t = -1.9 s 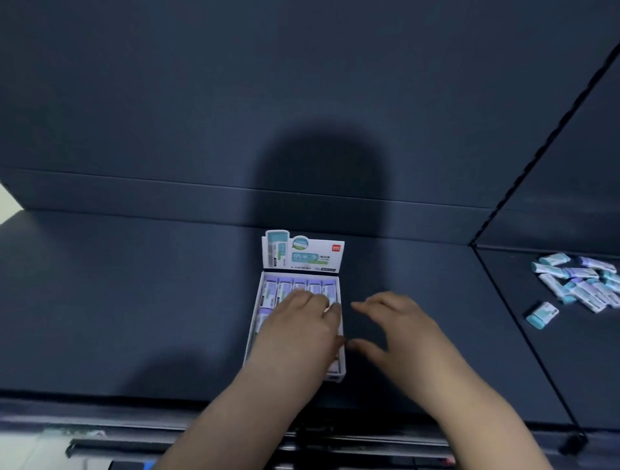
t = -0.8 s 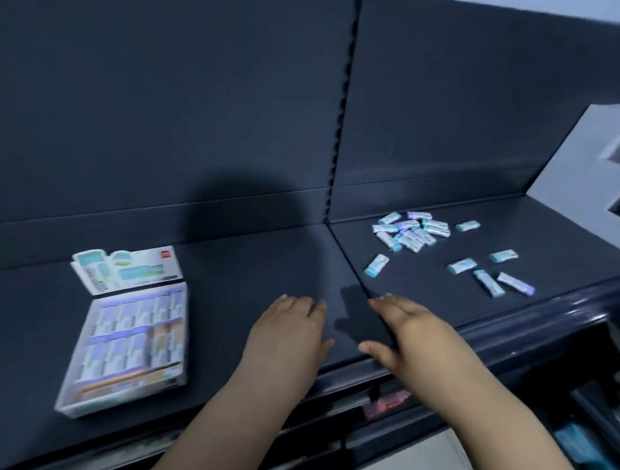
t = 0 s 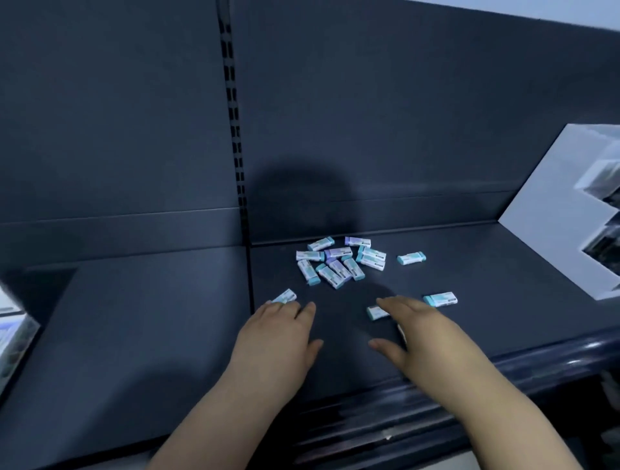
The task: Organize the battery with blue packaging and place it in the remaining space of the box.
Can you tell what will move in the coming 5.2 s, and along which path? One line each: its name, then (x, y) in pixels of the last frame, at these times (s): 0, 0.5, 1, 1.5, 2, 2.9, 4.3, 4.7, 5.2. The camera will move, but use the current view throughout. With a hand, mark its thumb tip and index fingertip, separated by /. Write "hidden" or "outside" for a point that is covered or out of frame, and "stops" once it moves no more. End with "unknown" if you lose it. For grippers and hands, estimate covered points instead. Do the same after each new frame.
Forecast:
purple-wrapped battery pack: (439, 338) (439, 338) (441, 311) (424, 290) (328, 295) (333, 306) (328, 317) (320, 330) (258, 366)
purple-wrapped battery pack: (339, 269) (339, 269) (339, 269) (339, 269) (339, 269) (341, 266) (341, 315) (335, 325) (286, 352)
left hand: (326, 325)/(319, 280) (362, 299)/(355, 266) (407, 291)/(393, 260) (424, 296)/(423, 287) (341, 363)/(337, 334) (333, 311)/(328, 285) (342, 324)/(335, 292) (327, 359)/(318, 311) (267, 419)/(248, 350)
right hand: (364, 332)/(369, 283) (427, 317)/(422, 294) (439, 315)/(441, 310) (421, 297)/(417, 290) (374, 269)/(363, 259) (338, 278)/(323, 245) (330, 331)/(328, 290) (327, 351)/(320, 300) (276, 387)/(269, 324)

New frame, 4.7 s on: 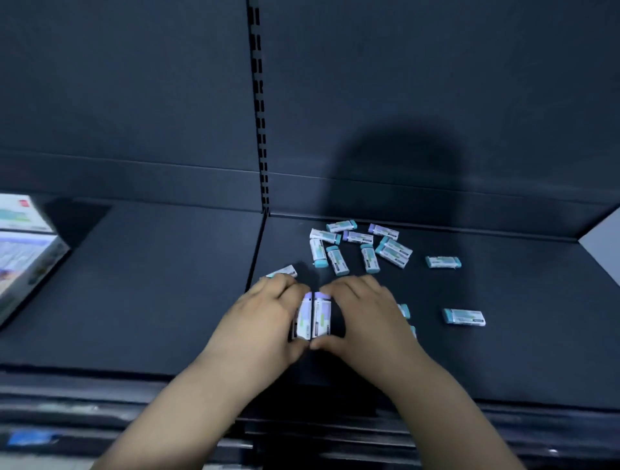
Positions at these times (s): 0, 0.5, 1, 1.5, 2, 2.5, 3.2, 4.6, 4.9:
purple-wrapped battery pack: (304, 316) (230, 335) (44, 296) (39, 293) outside outside outside stops
purple-wrapped battery pack: (322, 315) (256, 329) (45, 297) (33, 287) outside outside (1, 288) hidden (3, 287)
left hand: (305, 348)/(308, 295) (226, 390)/(223, 317) (26, 349)/(41, 279) (17, 345)/(32, 282) outside outside/(4, 244) outside/(13, 260) (42, 331)/(49, 284) (38, 338)/(51, 288)
right hand: (304, 339)/(312, 285) (235, 362)/(245, 297) (1, 323)/(43, 260) outside/(31, 251) outside outside outside/(1, 249) (35, 294)/(71, 242) (38, 301)/(92, 246)

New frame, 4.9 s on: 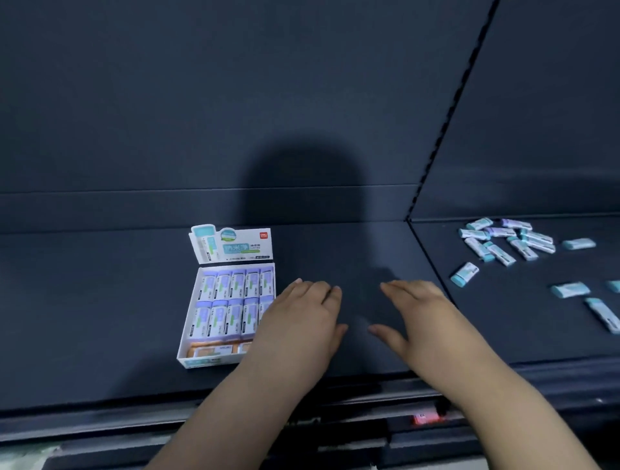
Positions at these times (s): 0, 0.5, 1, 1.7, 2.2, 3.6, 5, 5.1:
purple-wrapped battery pack: (501, 233) (501, 233) (501, 233) (501, 233) (501, 233) (524, 277) (531, 300) (514, 305)
purple-wrapped battery pack: (516, 225) (516, 225) (516, 225) (516, 225) (516, 225) (563, 267) (552, 295) (537, 302)
left hand: (336, 351)/(326, 307) (485, 331)/(472, 280) (610, 327)/(584, 280) (565, 274)/(549, 244) (531, 232)/(524, 215) (511, 267)/(512, 260) (533, 323)/(529, 302) (516, 332)/(513, 307)
right hand: (363, 315)/(374, 264) (523, 333)/(525, 275) outside (601, 278)/(591, 243) (566, 225)/(549, 212) (563, 264)/(575, 263) (558, 302)/(543, 290) (544, 312)/(533, 298)

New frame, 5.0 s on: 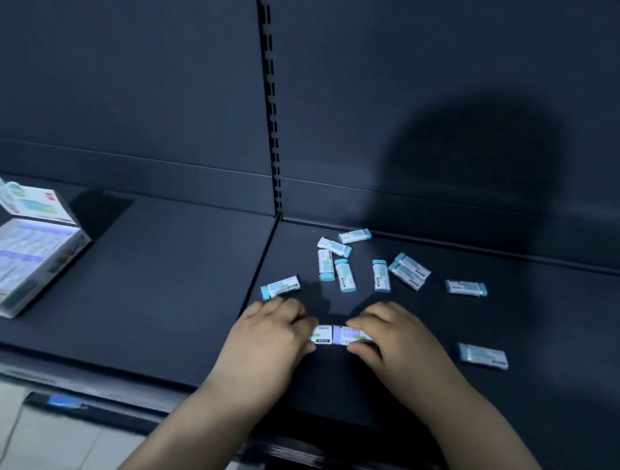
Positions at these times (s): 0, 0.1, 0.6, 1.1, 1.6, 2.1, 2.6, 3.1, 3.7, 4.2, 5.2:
purple-wrapped battery pack: (320, 334) (290, 333) (151, 328) (105, 292) outside outside outside outside outside hidden hidden
purple-wrapped battery pack: (351, 335) (323, 339) (173, 333) (128, 293) outside outside outside outside outside outside hidden
left hand: (308, 362)/(309, 336) (276, 365)/(279, 335) (131, 354)/(139, 325) (87, 309)/(103, 286) outside outside outside outside outside outside/(21, 271) (249, 371)/(268, 314)
right hand: (346, 345)/(344, 327) (322, 353)/(320, 332) (182, 350)/(189, 328) (144, 308)/(147, 288) outside/(24, 259) outside outside outside outside outside/(56, 253) (275, 386)/(320, 335)

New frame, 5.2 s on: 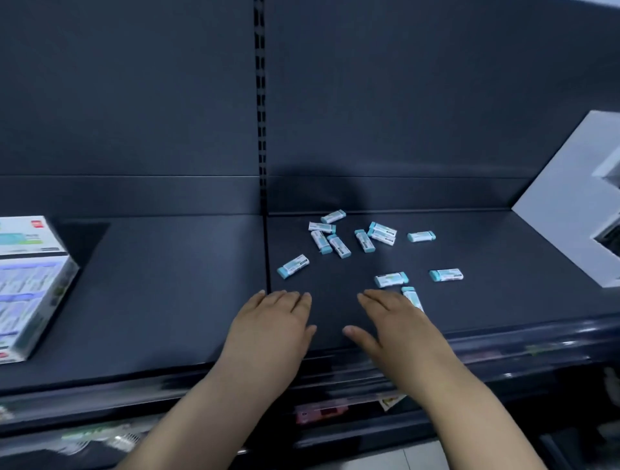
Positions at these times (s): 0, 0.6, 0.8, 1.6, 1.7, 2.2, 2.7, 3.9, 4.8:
blue-wrapped battery pack: (391, 280) (391, 280) (391, 280) (388, 280) (387, 281) (390, 279) (389, 278) (391, 276) (297, 283)
blue-wrapped battery pack: (413, 298) (413, 298) (412, 297) (418, 275) (418, 275) (416, 273) (413, 273) (405, 273) (321, 279)
left hand: (321, 312)/(317, 271) (353, 283)/(354, 254) (371, 276)/(369, 249) (379, 282)/(384, 271) (377, 282)/(381, 277) (397, 281)/(390, 255) (399, 283)/(393, 246) (410, 283)/(389, 247) (313, 292)/(308, 244)
right hand: (342, 318)/(355, 279) (395, 305)/(399, 276) (399, 307)/(397, 274) (414, 291)/(399, 256) (414, 291)/(401, 257) (411, 288)/(399, 251) (408, 283)/(394, 251) (406, 285)/(390, 256) (310, 297)/(315, 256)

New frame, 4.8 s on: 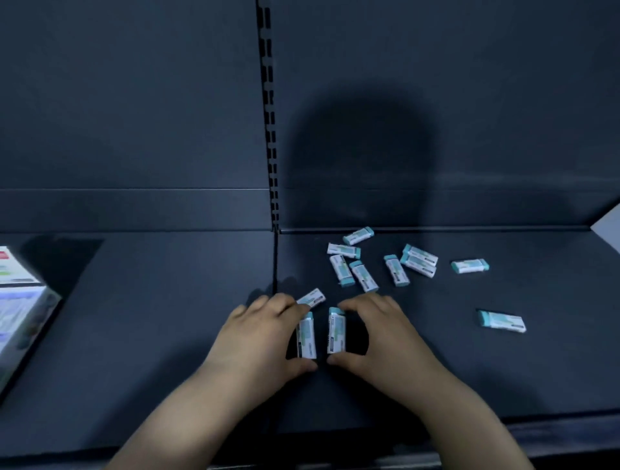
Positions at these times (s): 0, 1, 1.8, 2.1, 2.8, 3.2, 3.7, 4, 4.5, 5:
blue-wrapped battery pack: (306, 335) (112, 352) outside outside outside outside outside outside hidden hidden
blue-wrapped battery pack: (336, 330) (134, 355) outside outside outside outside outside outside hidden hidden
left hand: (325, 351)/(321, 284) (103, 412)/(101, 333) outside outside outside/(4, 255) (164, 331)/(168, 275) (266, 399)/(264, 339) (307, 336)/(305, 292) (361, 332)/(362, 290) (485, 318)/(476, 283)
right hand: (321, 357)/(330, 299) (94, 396)/(118, 325) outside outside outside/(33, 265) (161, 349)/(192, 282) (295, 363)/(301, 306) (330, 345)/(337, 290) (403, 329)/(405, 288) (520, 330)/(498, 299)

